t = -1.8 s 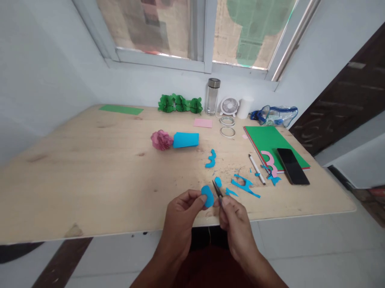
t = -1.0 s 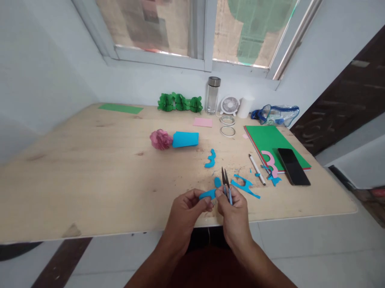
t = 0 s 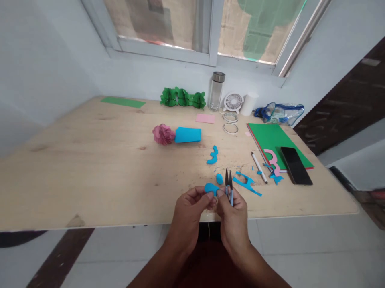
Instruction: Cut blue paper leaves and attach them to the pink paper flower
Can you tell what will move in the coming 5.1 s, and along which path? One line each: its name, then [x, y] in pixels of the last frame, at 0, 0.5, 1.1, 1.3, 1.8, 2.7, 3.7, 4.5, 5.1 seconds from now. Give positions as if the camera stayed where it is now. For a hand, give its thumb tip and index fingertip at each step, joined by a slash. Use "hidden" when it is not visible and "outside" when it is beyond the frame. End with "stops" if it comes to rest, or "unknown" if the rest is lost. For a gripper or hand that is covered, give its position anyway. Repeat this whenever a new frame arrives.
blue thread snips: [229, 187] [225, 193] [221, 197] [221, 196] [221, 200] stops
blue paper leaf: [211, 190] [205, 188] [209, 189] [209, 188] [211, 192] [213, 195] [212, 197] [214, 201] [213, 204]
left hand: [215, 194]/[214, 196] [209, 190]/[207, 193] [212, 191]/[212, 194] [212, 191]/[212, 194] [215, 196]/[213, 198] [219, 198]/[216, 203] [217, 201]/[214, 203] [219, 206]/[216, 207] [219, 210]/[217, 211]
right hand: [219, 189]/[221, 198] [229, 193]/[220, 203] [225, 199]/[216, 212] [225, 199]/[216, 213] [224, 200]/[217, 216] [226, 203]/[215, 215] [226, 199]/[220, 219] [226, 198]/[223, 220] [226, 201]/[220, 219]

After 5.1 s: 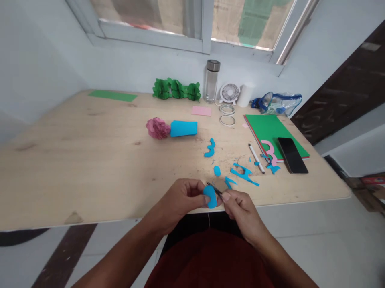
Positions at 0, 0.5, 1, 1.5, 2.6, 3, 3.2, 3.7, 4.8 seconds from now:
blue thread snips: [218, 193] [217, 194] [219, 191] [219, 192] [248, 184] [253, 177] [248, 177] [241, 171] [243, 173]
blue paper leaf: [210, 196] [208, 198] [209, 192] [211, 193] [201, 191] [216, 181] [212, 179] [206, 175] [213, 175]
left hand: [216, 201]/[214, 202] [212, 203]/[210, 203] [214, 197]/[213, 199] [214, 197]/[213, 199] [200, 196]/[201, 196] [217, 185]/[220, 187] [210, 182]/[213, 181] [208, 179]/[206, 181] [204, 183]/[205, 176]
right hand: [223, 193]/[218, 210] [221, 194]/[219, 212] [223, 193]/[215, 209] [223, 194]/[219, 211] [252, 182]/[242, 191] [256, 182]/[247, 186] [247, 181]/[244, 183] [238, 172]/[241, 165] [218, 179]/[215, 188]

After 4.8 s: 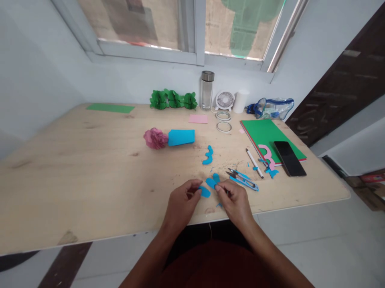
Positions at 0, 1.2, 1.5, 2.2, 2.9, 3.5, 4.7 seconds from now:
blue paper leaf: hidden hidden [198, 185] [195, 183] [191, 180] stops
blue paper leaf: [205, 191] [206, 189] [203, 193] [202, 192] [208, 200] [217, 211] [217, 211]
left hand: [203, 191]/[204, 184] [206, 188]/[207, 195] [197, 184]/[194, 192] [197, 192]/[200, 191] [206, 194]/[208, 194] [208, 194]/[210, 196] [210, 188]/[209, 192]
right hand: [217, 187]/[214, 196] [218, 182]/[217, 188] [218, 181]/[219, 190] [214, 184]/[214, 183] [212, 194]/[214, 203] [214, 193]/[213, 200] [243, 180]/[241, 181]

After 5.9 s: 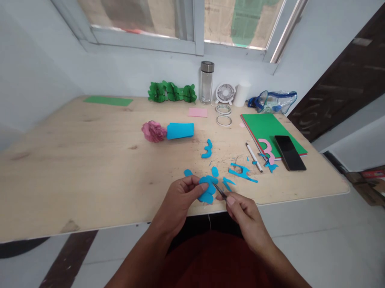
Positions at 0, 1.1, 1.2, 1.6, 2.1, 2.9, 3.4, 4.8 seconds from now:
blue thread snips: [222, 194] [225, 194] [225, 193] [225, 190] [225, 189] [226, 190] [237, 180] [243, 175]
blue paper leaf: [208, 183] [214, 187] [214, 187] [215, 188] [216, 188] [218, 189] [214, 184] [216, 181]
left hand: [211, 186]/[206, 189] [218, 188]/[215, 193] [219, 189]/[215, 194] [219, 188]/[215, 194] [219, 187]/[217, 195] [221, 188]/[218, 195] [218, 185]/[214, 190] [217, 187]/[217, 192]
right hand: [227, 197]/[218, 205] [228, 195]/[234, 216] [228, 194]/[234, 216] [228, 192]/[235, 214] [228, 193]/[234, 214] [229, 194]/[235, 216] [236, 182]/[228, 186] [217, 175]/[219, 179]

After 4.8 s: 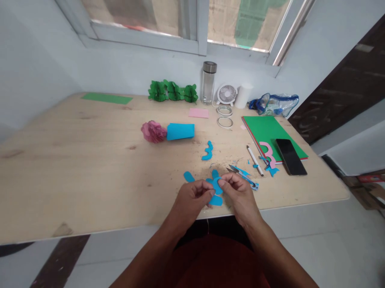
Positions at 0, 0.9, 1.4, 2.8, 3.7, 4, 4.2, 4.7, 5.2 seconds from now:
blue paper leaf: [218, 186] [213, 185] [208, 188] [211, 185] [211, 185] [211, 186] [209, 185] [177, 173] [170, 173]
pink paper flower: [154, 131] [154, 131] [154, 131] [152, 160] [161, 171] [159, 172] [161, 180] stops
left hand: [218, 191]/[218, 196] [213, 193]/[212, 199] [188, 189]/[192, 193] [144, 167]/[144, 169] [149, 172]/[155, 173] [144, 175]/[149, 176] [145, 182]/[150, 182] [146, 190]/[151, 189] [145, 189]/[151, 189]
right hand: [219, 179]/[221, 183] [218, 182]/[221, 184] [213, 186]/[213, 189] [218, 189]/[217, 190] [218, 189]/[217, 189] [218, 188]/[219, 188] [213, 184]/[216, 185] [182, 175]/[183, 175] [176, 175]/[175, 178]

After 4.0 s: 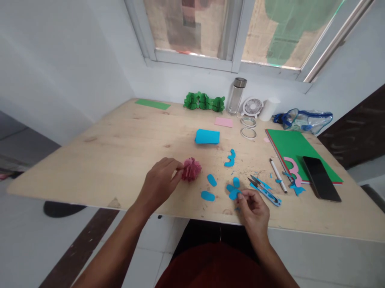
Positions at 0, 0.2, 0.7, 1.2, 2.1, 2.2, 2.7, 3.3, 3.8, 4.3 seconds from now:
blue paper leaf: [233, 191] [232, 190] [206, 173] [201, 172] [198, 173] [198, 173] stops
pink paper flower: [191, 170] [192, 177] stops
left hand: [180, 170]/[183, 172] [180, 176]/[183, 177] [180, 183]/[183, 183] [180, 182]/[183, 183] [185, 180]/[187, 175] [185, 180]/[187, 176] [186, 180]/[188, 177] [186, 178]/[189, 177] [188, 178]/[191, 176] [189, 179]/[192, 173]
right hand: [239, 195]/[240, 196] [237, 190]/[238, 191] [211, 175]/[212, 175] [206, 174]/[205, 177] [204, 175]/[201, 176] [204, 175]/[201, 176] [206, 177]/[203, 177] [204, 179]/[199, 177] stops

